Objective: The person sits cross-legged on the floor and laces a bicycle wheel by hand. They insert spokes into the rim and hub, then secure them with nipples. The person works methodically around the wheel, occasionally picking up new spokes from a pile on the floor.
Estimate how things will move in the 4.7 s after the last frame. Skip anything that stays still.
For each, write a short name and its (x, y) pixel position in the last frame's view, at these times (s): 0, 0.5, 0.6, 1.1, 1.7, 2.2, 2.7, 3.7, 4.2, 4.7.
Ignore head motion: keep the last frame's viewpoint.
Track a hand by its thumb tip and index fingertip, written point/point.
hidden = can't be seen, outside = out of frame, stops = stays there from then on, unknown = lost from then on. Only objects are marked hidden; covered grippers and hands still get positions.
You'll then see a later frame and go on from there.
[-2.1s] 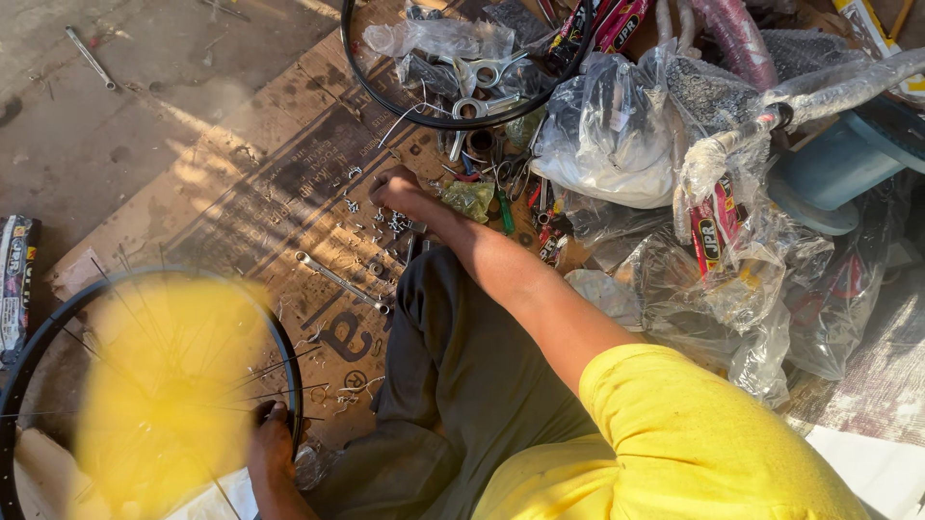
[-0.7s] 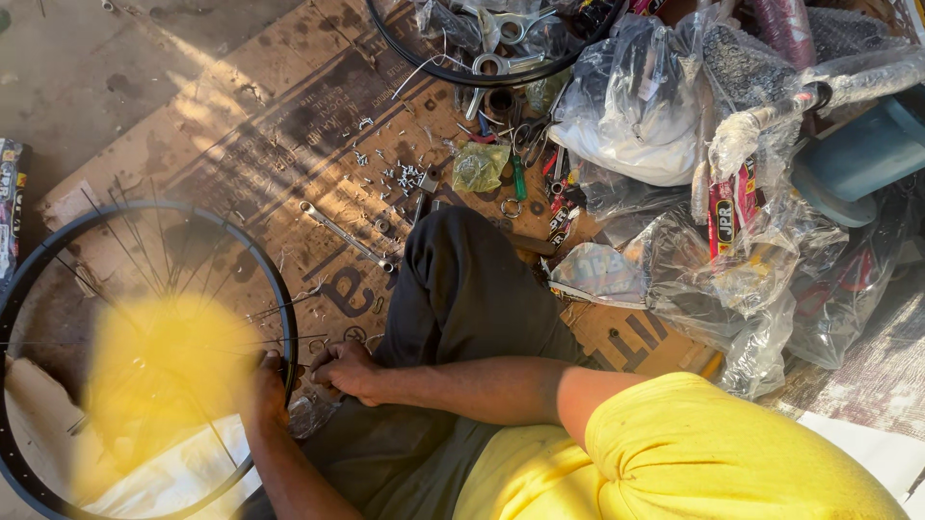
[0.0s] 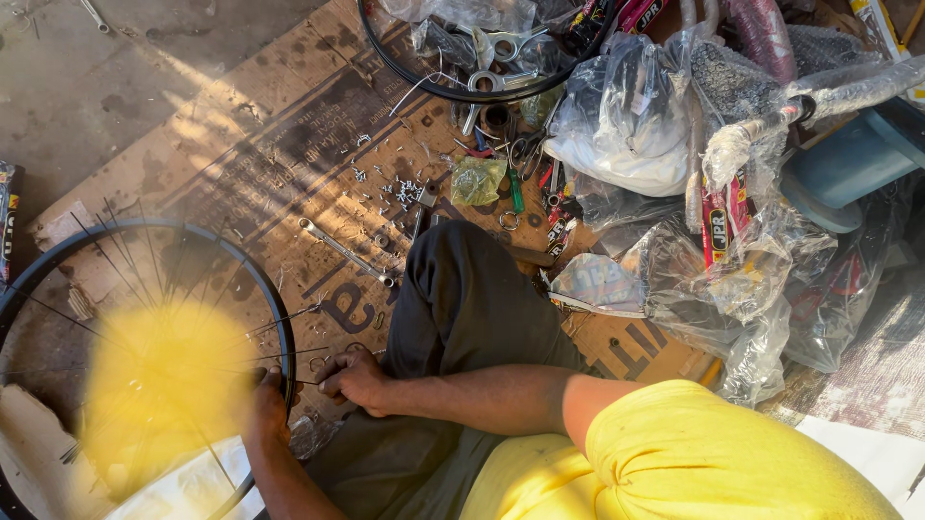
black bicycle wheel with loose spokes: (144, 378) (146, 378) (144, 372) (142, 377) (132, 398) (190, 479) (192, 475) (189, 473) (188, 482) (189, 483)
handful of silver spoke nipples: hidden hidden hidden (337, 385) (344, 385) (339, 387) (341, 384) (355, 340) (351, 339) (343, 332)
left hand: (273, 368)/(273, 368) (281, 362)/(287, 369) (280, 359)/(281, 365) (279, 361)/(273, 367) (280, 364)/(273, 367) (270, 363)/(264, 373) (269, 363)/(259, 368) (312, 349)/(267, 349) (309, 345)/(267, 350) (308, 342)/(269, 349)
right hand: (321, 386)/(322, 383) (326, 368)/(321, 377) (325, 365)/(322, 376) (324, 366)/(328, 371) (325, 368)/(328, 371) (315, 368)/(314, 375) (313, 372)/(315, 372) (333, 327)/(334, 324) (335, 333)/(330, 329) (327, 316)/(323, 319)

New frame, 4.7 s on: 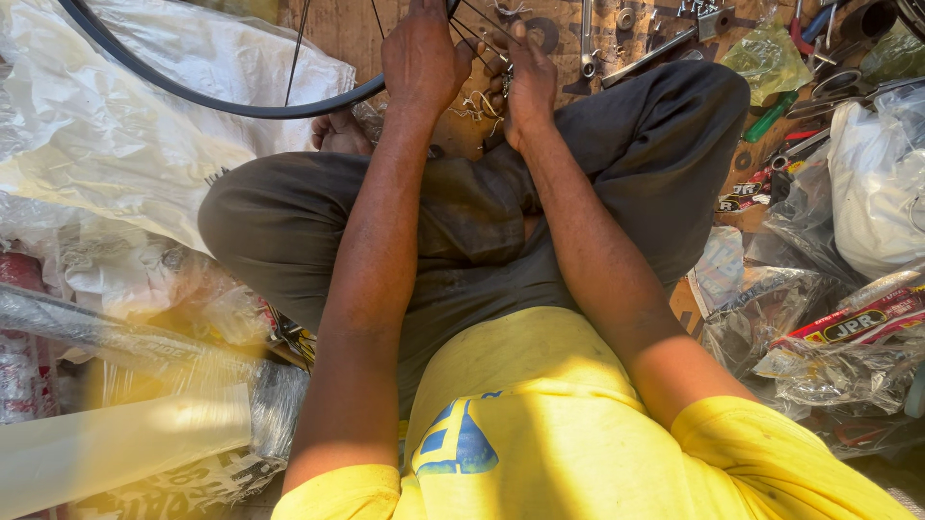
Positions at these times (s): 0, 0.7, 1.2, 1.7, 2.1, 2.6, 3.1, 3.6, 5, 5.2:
black bicycle wheel with loose spokes: (263, 43) (261, 39) (266, 41) (282, 48) (342, 32) outside outside outside (315, 43) (319, 43)
handful of silver spoke nipples: (507, 72) (512, 74) (504, 65) hidden hidden hidden hidden outside (541, 79) (540, 76)
left hand: (472, 43)/(439, 4) (475, 43)/outside (475, 44)/(435, 0) (492, 75)/(441, 21) (441, 123)/(428, 113) outside outside outside (460, 20)/(456, 26) (464, 22)/(458, 27)
right hand: (516, 39)/(504, 37) (512, 44)/(506, 40) (508, 41)/(501, 49) (524, 38)/(510, 59) (553, 24)/(538, 43) outside outside outside (544, 32)/(539, 37) (542, 42)/(536, 34)

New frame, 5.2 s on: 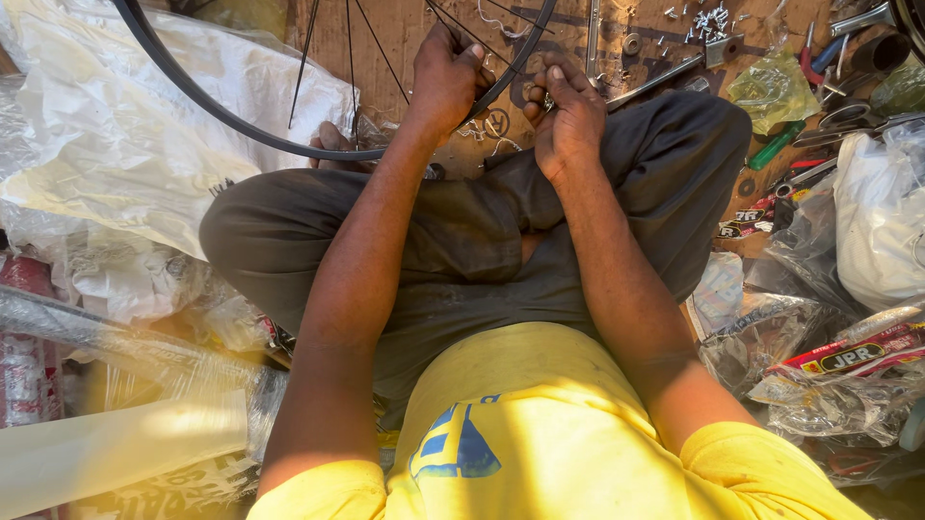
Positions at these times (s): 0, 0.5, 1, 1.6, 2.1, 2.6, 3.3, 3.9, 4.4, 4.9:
black bicycle wheel with loose spokes: (335, 64) (334, 63) (326, 47) (324, 60) (328, 68) (324, 67) stops
handful of silver spoke nipples: (549, 101) (541, 98) (576, 87) (581, 77) (557, 94) hidden hidden hidden hidden hidden
right hand: (552, 69)/(546, 61) (543, 78)/(542, 60) (587, 43)/(572, 57) (590, 53)/(588, 33) (558, 50)/(554, 55) (497, 95)/(497, 90) (482, 100)/(480, 95) stops

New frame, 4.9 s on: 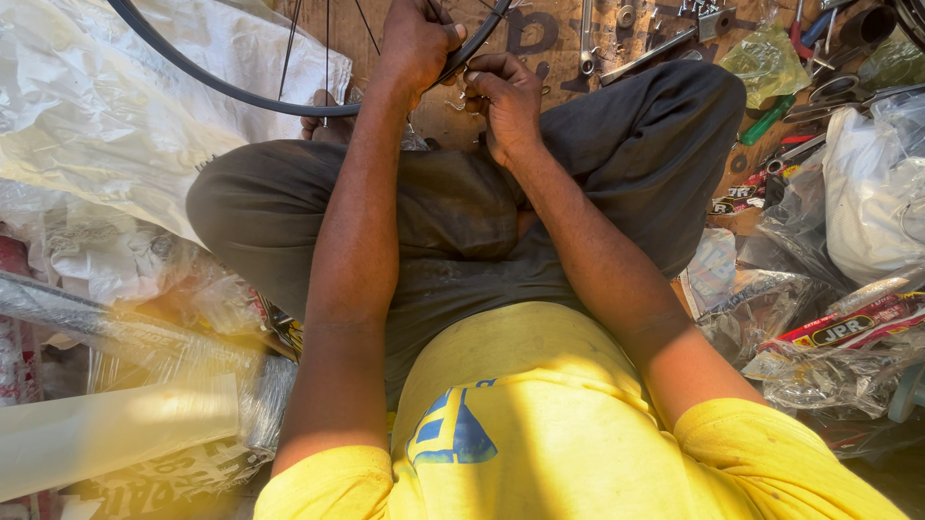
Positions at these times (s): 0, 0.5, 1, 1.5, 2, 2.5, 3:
right hand: (473, 77)/(471, 69) (474, 75)/(475, 67) (476, 77)/(477, 66) (475, 66)/(476, 57) (478, 59)/(472, 43) (495, 44)/(477, 51) (497, 45)/(467, 56)

